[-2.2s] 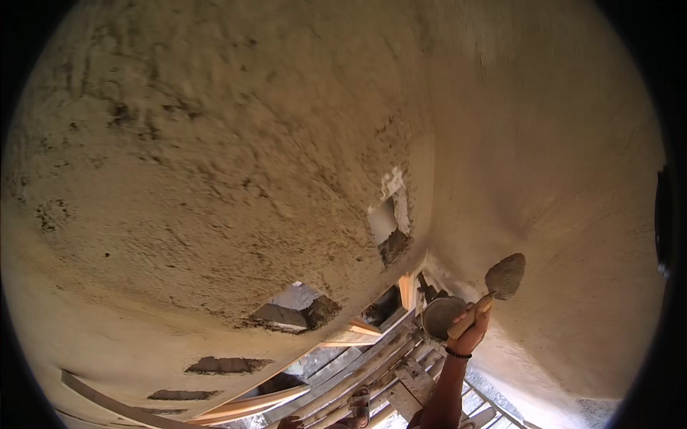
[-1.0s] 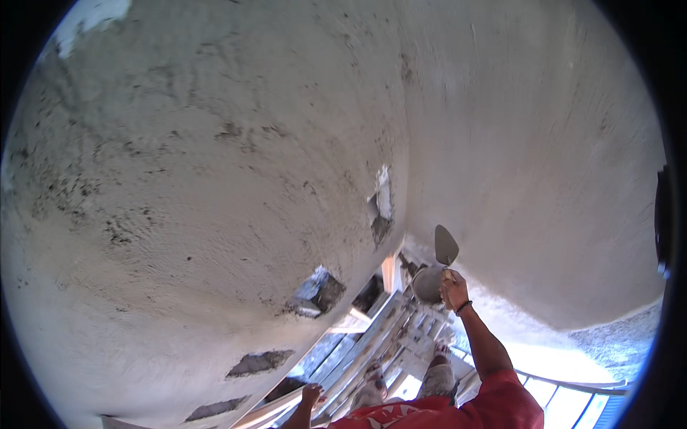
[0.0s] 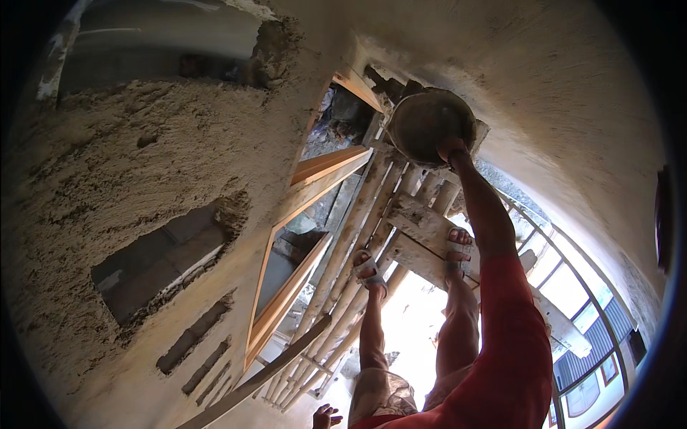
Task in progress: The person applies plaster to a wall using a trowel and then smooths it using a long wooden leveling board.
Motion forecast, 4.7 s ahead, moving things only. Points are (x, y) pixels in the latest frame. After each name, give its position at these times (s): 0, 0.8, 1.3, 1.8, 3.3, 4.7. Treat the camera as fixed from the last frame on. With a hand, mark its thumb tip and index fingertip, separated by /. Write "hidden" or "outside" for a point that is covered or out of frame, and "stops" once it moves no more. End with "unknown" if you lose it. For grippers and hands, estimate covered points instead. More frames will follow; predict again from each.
pointed trowel with wooden handle: (439, 129) (453, 132) hidden (134, 32) (435, 132) outside
left hand: (330, 406)/(330, 403) (296, 365)/(295, 358) (283, 366)/(284, 358) (268, 363)/(268, 355) (316, 394)/(314, 389) (279, 358)/(279, 349)
right hand: (440, 142)/(444, 146) (447, 177)/(444, 157) (61, 87)/outside (109, 165)/(143, 101) (442, 159)/(439, 162) (145, 48)/(203, 4)

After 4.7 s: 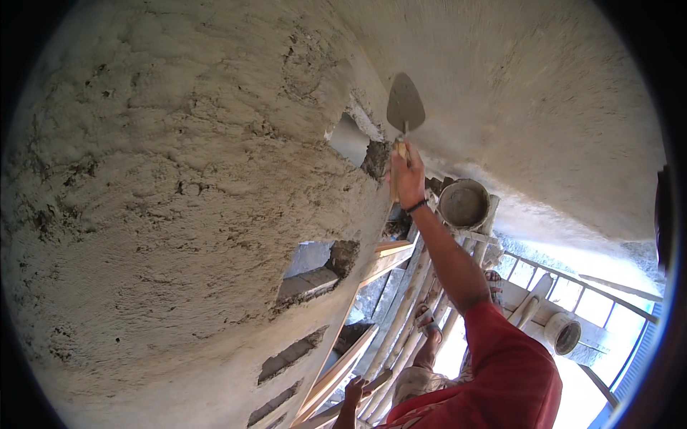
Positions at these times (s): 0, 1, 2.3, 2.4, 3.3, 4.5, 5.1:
pointed trowel with wooden handle: (406, 115) (479, 63) (474, 210) (469, 209) (465, 213) (400, 159) (373, 168)
left hand: (363, 379)/(361, 376) (361, 371)/(359, 367) (384, 396)/(381, 395) (387, 404)/(384, 403) (391, 394)/(386, 393) (350, 377)/(348, 373) (347, 378)/(344, 374)
right hand: (394, 153)/(399, 142) (484, 120)/(470, 98) (484, 218)/(486, 221) (479, 215)/(480, 217) (467, 224)/(470, 229) (355, 199)/(376, 183) (358, 219)/(367, 199)

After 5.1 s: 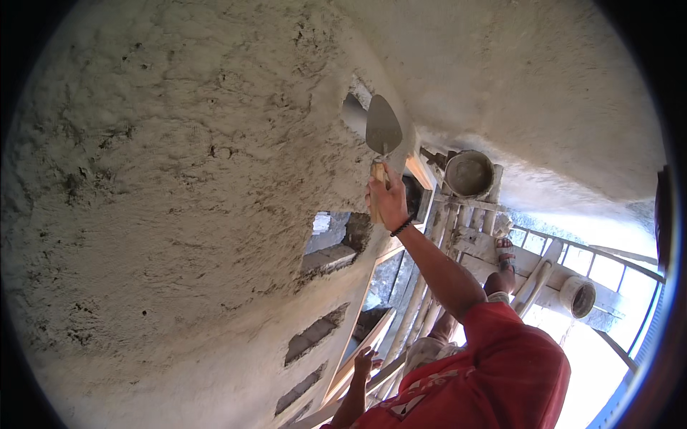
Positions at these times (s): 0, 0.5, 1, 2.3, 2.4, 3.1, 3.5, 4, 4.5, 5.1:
pointed trowel with wooden handle: (382, 135) (443, 198) (514, 227) (486, 249) (485, 252) (466, 249) (442, 267) (448, 212) (500, 53) (407, 219)
round mortar bucket with rope handle: (469, 174) (469, 174) (469, 174) (468, 251) (468, 254) (447, 238) (433, 242) (411, 240) (395, 284) (400, 276)
left hand: (372, 351)/(369, 348) (380, 341)/(377, 337) (451, 259)/(445, 254) (448, 259)/(443, 248) (447, 261)/(442, 250) (420, 272)/(411, 243) (408, 284)/(400, 260) (388, 284)/(377, 262) (375, 323)/(368, 309) (378, 312)/(370, 295)
right hand: (373, 181)/(379, 164) (445, 230)/(443, 222) (509, 251)/(505, 247) (497, 248)/(497, 244) (493, 251)/(492, 246) (470, 280)/(471, 278) (469, 293)/(469, 292) (479, 265)/(463, 246) (434, 81)/(454, 70) (448, 273)/(444, 247)

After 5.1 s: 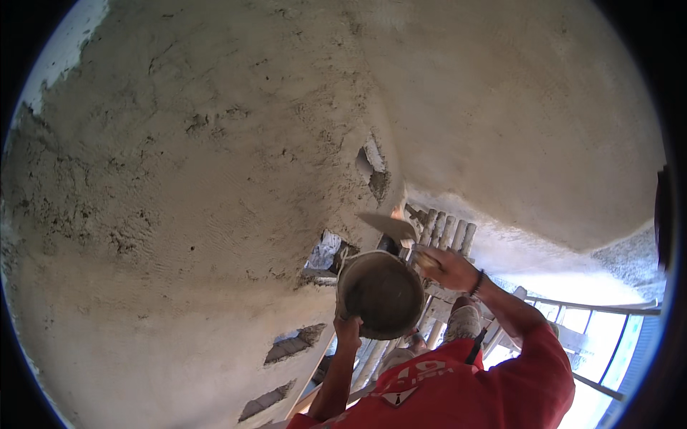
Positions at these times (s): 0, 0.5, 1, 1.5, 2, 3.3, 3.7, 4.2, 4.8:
pointed trowel with wooden handle: (397, 232) (417, 264) (413, 276) (401, 248) (393, 250) (400, 174) (428, 247) (405, 274) (441, 187)
round mortar bucket with rope handle: (380, 295) (404, 258) (396, 263) (382, 265) (376, 244) (386, 274) (410, 256) (396, 259) (377, 270)
left hand: (360, 319)/(354, 305) (386, 286)/(374, 261) (377, 292)/(366, 269) (368, 294)/(356, 272) (361, 275)/(349, 257) (366, 301)/(358, 283) (388, 281)/(381, 259) (375, 288)/(366, 268) (362, 298)/(351, 278)
right hand: (424, 273)/(422, 255) (432, 279)/(432, 281) (437, 296)/(429, 294) (426, 266)/(413, 266) (425, 277)/(409, 268) (421, 230)/(420, 204) (440, 266)/(442, 259) (432, 288)/(430, 292) (454, 232)/(444, 219)

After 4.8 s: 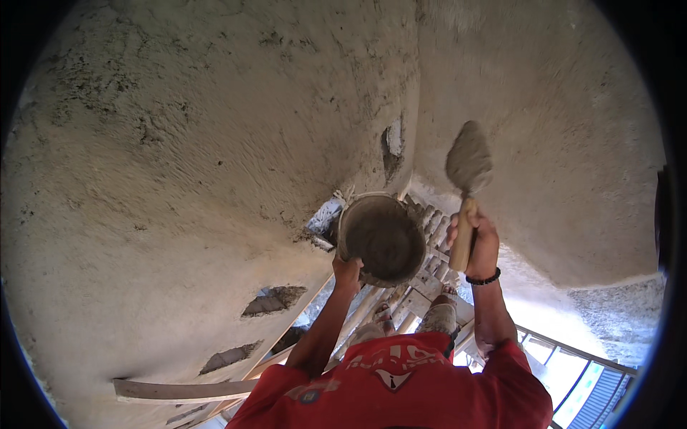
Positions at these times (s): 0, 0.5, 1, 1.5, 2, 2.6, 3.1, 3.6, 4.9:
pointed trowel with wooden handle: (469, 172) (369, 102) (423, 240) (400, 265) (399, 255) (447, 201) (374, 147) (395, 259) (432, 212)
round mortar bucket with rope handle: (381, 240) (361, 266) (382, 252) (399, 251) (390, 244) (366, 259) (340, 288) (365, 272) (369, 253)
left hand: (361, 264)/(353, 243) (342, 289)/(331, 269) (361, 272)/(356, 249) (376, 268)/(373, 247) (367, 267)/(361, 248) (346, 283)/(336, 266) (323, 311)/(314, 298) (342, 291)/(338, 277) (348, 276)/(339, 262)
right hand: (473, 214)/(464, 201) (347, 150)/(367, 132) (445, 271)/(442, 265) (409, 286)/(409, 289) (414, 277)/(414, 281) (442, 235)/(437, 227) (348, 187)/(360, 175) (410, 286)/(411, 279) (436, 245)/(429, 237)

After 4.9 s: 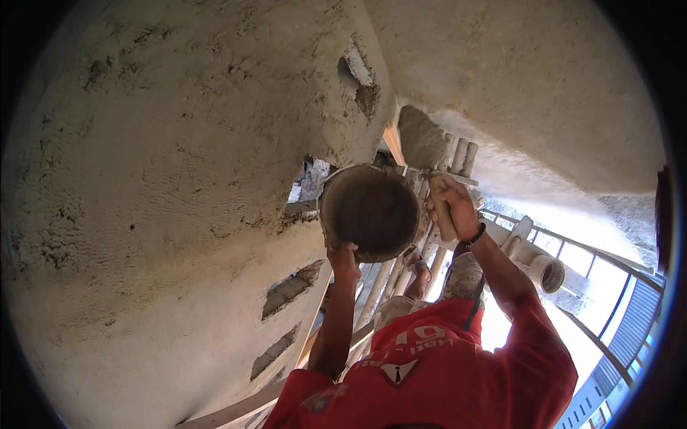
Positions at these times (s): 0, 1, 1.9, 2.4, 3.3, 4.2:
pointed trowel with wooden handle: (425, 150) (401, 202) (389, 217) (384, 196) hidden (405, 206)
round mortar bucket with rope handle: (369, 212) (372, 236) (382, 197) (367, 192) (359, 231) (395, 198)
left hand: (353, 246)/(339, 231) (354, 267)/(343, 251) (363, 234)/(350, 214) (350, 231)/(333, 207) (343, 263)/(329, 245) (369, 228)/(353, 197)
right hand: (442, 192)/(431, 183) (428, 236)/(424, 224) (420, 240)/(415, 241) (422, 232)/(407, 224) (132, 88)/(146, 17) (425, 224)/(430, 228)

